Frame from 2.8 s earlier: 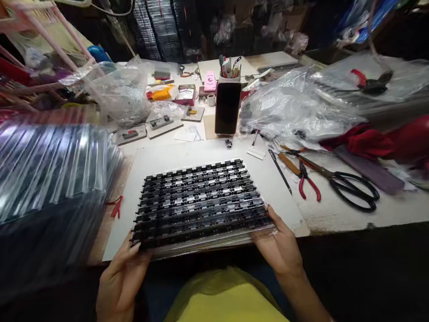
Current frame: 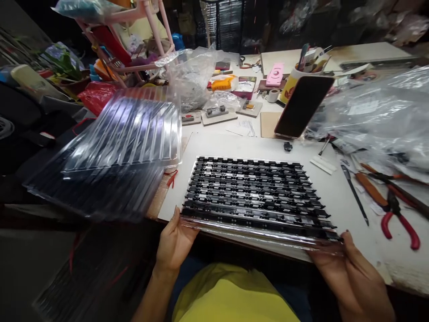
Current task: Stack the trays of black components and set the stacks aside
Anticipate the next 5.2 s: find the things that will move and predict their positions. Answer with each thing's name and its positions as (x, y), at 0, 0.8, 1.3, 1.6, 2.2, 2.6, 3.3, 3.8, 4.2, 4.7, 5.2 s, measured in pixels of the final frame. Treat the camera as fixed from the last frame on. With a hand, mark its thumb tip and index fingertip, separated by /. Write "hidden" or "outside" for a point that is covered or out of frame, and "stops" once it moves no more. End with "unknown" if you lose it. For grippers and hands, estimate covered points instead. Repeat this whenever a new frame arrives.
left hand: (180, 206)/(188, 193) (183, 209)/(182, 190) (177, 208)/(183, 189) (180, 210)/(184, 192) (178, 209)/(182, 194) (177, 209)/(188, 210) (179, 213)/(188, 209) (177, 213)/(186, 206) (179, 213)/(186, 211) (173, 209)/(183, 204) (175, 206)/(183, 192)
right hand: (338, 224)/(325, 215) (350, 231)/(329, 222) (353, 231)/(328, 221) (362, 234)/(335, 229) (353, 232)/(331, 227) (351, 231)/(335, 231) (363, 247)/(334, 244) (369, 250)/(337, 248) (369, 248)/(335, 245) (373, 247)/(336, 245) (384, 246)/(337, 242)

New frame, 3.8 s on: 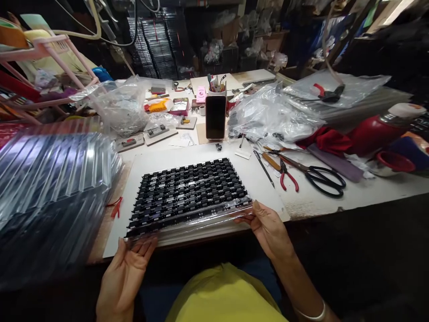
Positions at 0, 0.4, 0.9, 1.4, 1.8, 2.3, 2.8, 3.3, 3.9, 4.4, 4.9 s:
set of black plastic component strips: (189, 194) (191, 193) (188, 190) (188, 188) (188, 185) (187, 188) (186, 204) (178, 210) (185, 205) (191, 203) (191, 201)
clear ribbed plastic tray: (189, 198) (191, 196) (188, 193) (188, 192) (188, 189) (188, 191) (187, 206) (178, 212) (186, 207) (191, 205) (192, 204)
left hand: (127, 241)/(133, 228) (127, 239)/(130, 232) (117, 237)/(124, 226) (116, 232)/(123, 214) (117, 229)/(125, 211) (116, 226)/(126, 217) (118, 236)/(118, 219) (130, 213)/(130, 200) (135, 189)/(138, 176) (122, 209)/(123, 198) (121, 204)/(122, 195)
right hand: (253, 200)/(242, 207) (254, 199)/(242, 206) (253, 197)/(242, 206) (255, 193)/(242, 203) (253, 192)/(243, 199) (250, 192)/(243, 203) (215, 249)/(216, 264) (215, 218)/(209, 218) (226, 227)/(216, 220) (229, 179)/(229, 173) (233, 176)/(231, 171)

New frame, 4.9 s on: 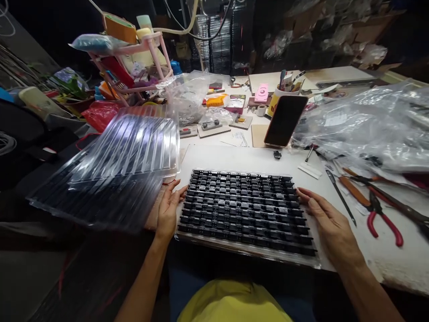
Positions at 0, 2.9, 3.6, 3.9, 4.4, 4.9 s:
clear ribbed plastic tray: (136, 145) (136, 145) (141, 138) (245, 188) (245, 204) (241, 202)
left hand: (178, 189)/(179, 180) (173, 214)/(175, 202) (160, 168)/(160, 156) (170, 200)/(170, 186) (188, 197)/(189, 186) (200, 189)/(200, 175)
right hand: (306, 198)/(297, 189) (326, 237)/(320, 220) (338, 224)/(326, 211) (392, 228)/(346, 196) (324, 204)/(319, 195) (293, 189)/(289, 177)

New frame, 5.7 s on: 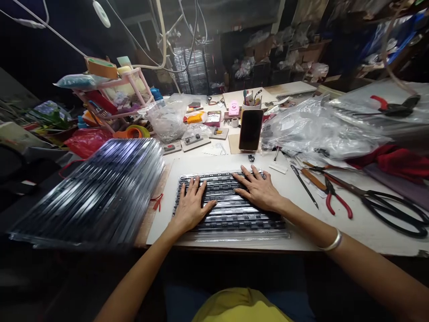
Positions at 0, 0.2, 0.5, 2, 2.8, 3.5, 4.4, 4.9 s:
set of black plastic component strips: (227, 203) (227, 203) (227, 203) (247, 231) (226, 210) (224, 203) stops
clear ribbed plastic tray: (227, 207) (227, 207) (227, 207) (247, 233) (225, 210) (219, 206) stops
clear ribbed plastic tray: (227, 202) (227, 202) (227, 202) (248, 237) (226, 214) (225, 207) stops
left hand: (214, 200)/(207, 181) (218, 200)/(208, 186) (222, 197)/(212, 188) (162, 228)/(170, 214) (187, 207)/(185, 194) (211, 203)/(201, 182) (172, 212)/(177, 199) (179, 226)/(175, 200)
right hand: (235, 188)/(233, 172) (243, 178)/(246, 166) (247, 178)/(248, 167) unknown

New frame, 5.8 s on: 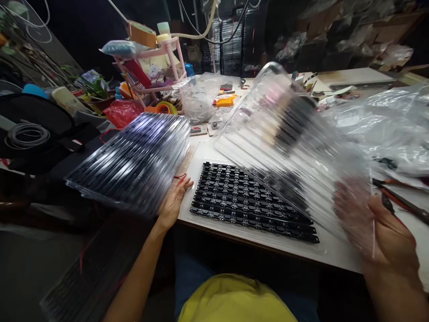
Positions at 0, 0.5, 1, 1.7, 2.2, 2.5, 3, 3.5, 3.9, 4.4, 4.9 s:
clear ribbed plastic tray: (295, 152) (348, 165) (348, 170) (329, 168) (313, 125) (311, 119) (254, 191) (252, 195) stops
left hand: (183, 187)/(189, 178) (201, 162)/(205, 162) (206, 164)/(207, 164) (214, 150)/(219, 152) (215, 158)/(213, 155) (211, 166)/(209, 160) (191, 202)/(194, 193) (215, 186)/(211, 171) (231, 194)/(224, 172) (230, 194)/(224, 173) (220, 193)/(217, 175)
right hand: (370, 193)/(348, 179) (395, 218)/(377, 204) (392, 224)/(384, 213) (413, 215)/(401, 198) (410, 199)/(384, 180) (394, 199)/(384, 178) (318, 215)/(311, 201) (287, 200)/(288, 177) (256, 212)/(254, 183) (247, 219)/(244, 190) (264, 195)/(264, 173)

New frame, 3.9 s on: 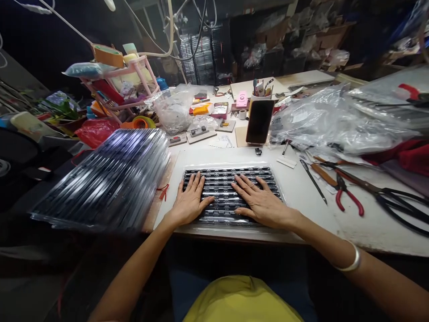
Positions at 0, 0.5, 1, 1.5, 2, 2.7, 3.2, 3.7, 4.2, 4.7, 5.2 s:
set of black plastic component strips: (229, 195) (229, 195) (229, 195) (245, 239) (247, 182) (232, 201) (229, 198) stops
clear ribbed plastic tray: (229, 194) (229, 194) (229, 194) (245, 238) (246, 185) (232, 204) (229, 201) stops
clear ribbed plastic tray: (229, 199) (229, 199) (229, 199) (245, 243) (247, 176) (232, 200) (229, 197) stops
left hand: (212, 196)/(204, 176) (211, 196)/(204, 177) (202, 197)/(198, 180) (171, 244)/(186, 225) (171, 186)/(174, 178) (195, 180)/(193, 174) (226, 194)/(214, 172) (224, 190)/(216, 174) (216, 195)/(209, 172) (210, 184)/(204, 169) (216, 198)/(212, 175)
right hand: (235, 209)/(231, 182) (228, 217)/(223, 190) (241, 192)/(240, 172) (323, 249)/(299, 227) (317, 195)/(309, 184) (267, 181)/(268, 174) (226, 189)/(225, 171) (225, 191)/(222, 174) (262, 193)/(265, 173) (255, 186)/(260, 171) (243, 197)/(242, 182)

